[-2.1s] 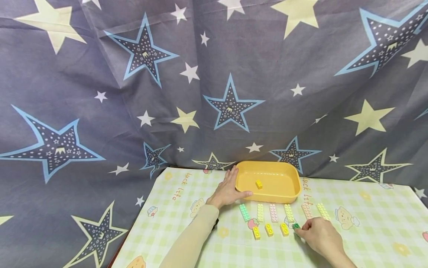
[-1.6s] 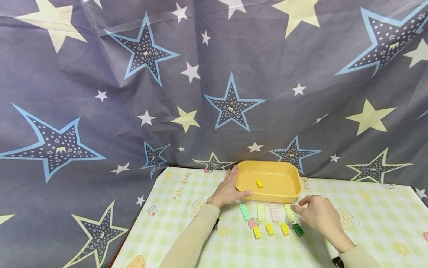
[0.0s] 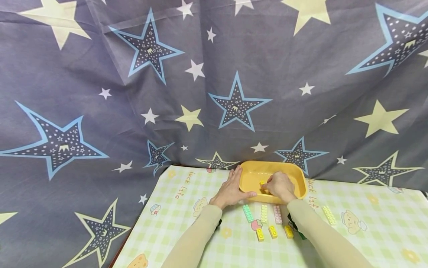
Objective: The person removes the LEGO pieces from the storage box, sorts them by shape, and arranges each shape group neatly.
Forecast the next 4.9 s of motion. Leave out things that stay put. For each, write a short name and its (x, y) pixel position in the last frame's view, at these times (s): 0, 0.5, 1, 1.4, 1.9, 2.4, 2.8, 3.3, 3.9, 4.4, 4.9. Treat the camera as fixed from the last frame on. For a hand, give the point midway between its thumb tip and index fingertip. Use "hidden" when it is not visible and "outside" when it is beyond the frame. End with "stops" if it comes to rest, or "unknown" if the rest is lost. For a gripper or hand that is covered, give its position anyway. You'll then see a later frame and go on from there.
yellow LEGO brick: (263, 184) (263, 184) (263, 184) (263, 182) (267, 181) (276, 183) (288, 190) (304, 201) (314, 223) (315, 231) (315, 233)
right hand: (259, 187) (259, 188) (259, 186) (260, 183) (263, 184) (272, 186) (284, 192) (299, 204) (308, 226) (311, 235) (311, 226)

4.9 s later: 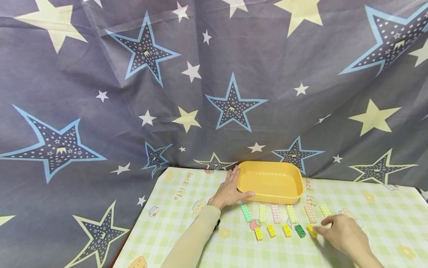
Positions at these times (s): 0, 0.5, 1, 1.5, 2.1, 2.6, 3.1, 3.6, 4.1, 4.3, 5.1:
yellow LEGO brick: hidden hidden hidden hidden hidden (248, 191) (247, 191) (249, 187) (256, 187) (261, 185) (280, 187)
right hand: (308, 225) (280, 191) (273, 195) (260, 194) (248, 193) (244, 190) (243, 191) (246, 186) (252, 187) (256, 186) (275, 188)

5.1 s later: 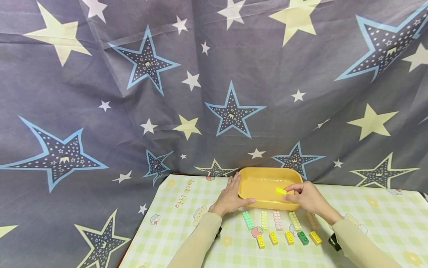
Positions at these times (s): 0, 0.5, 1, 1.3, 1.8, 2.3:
yellow LEGO brick: (282, 192) (301, 198) (319, 212) (325, 222) (330, 231) hidden
right hand: (277, 194) (295, 200) (314, 214) (319, 224) (324, 232) unknown

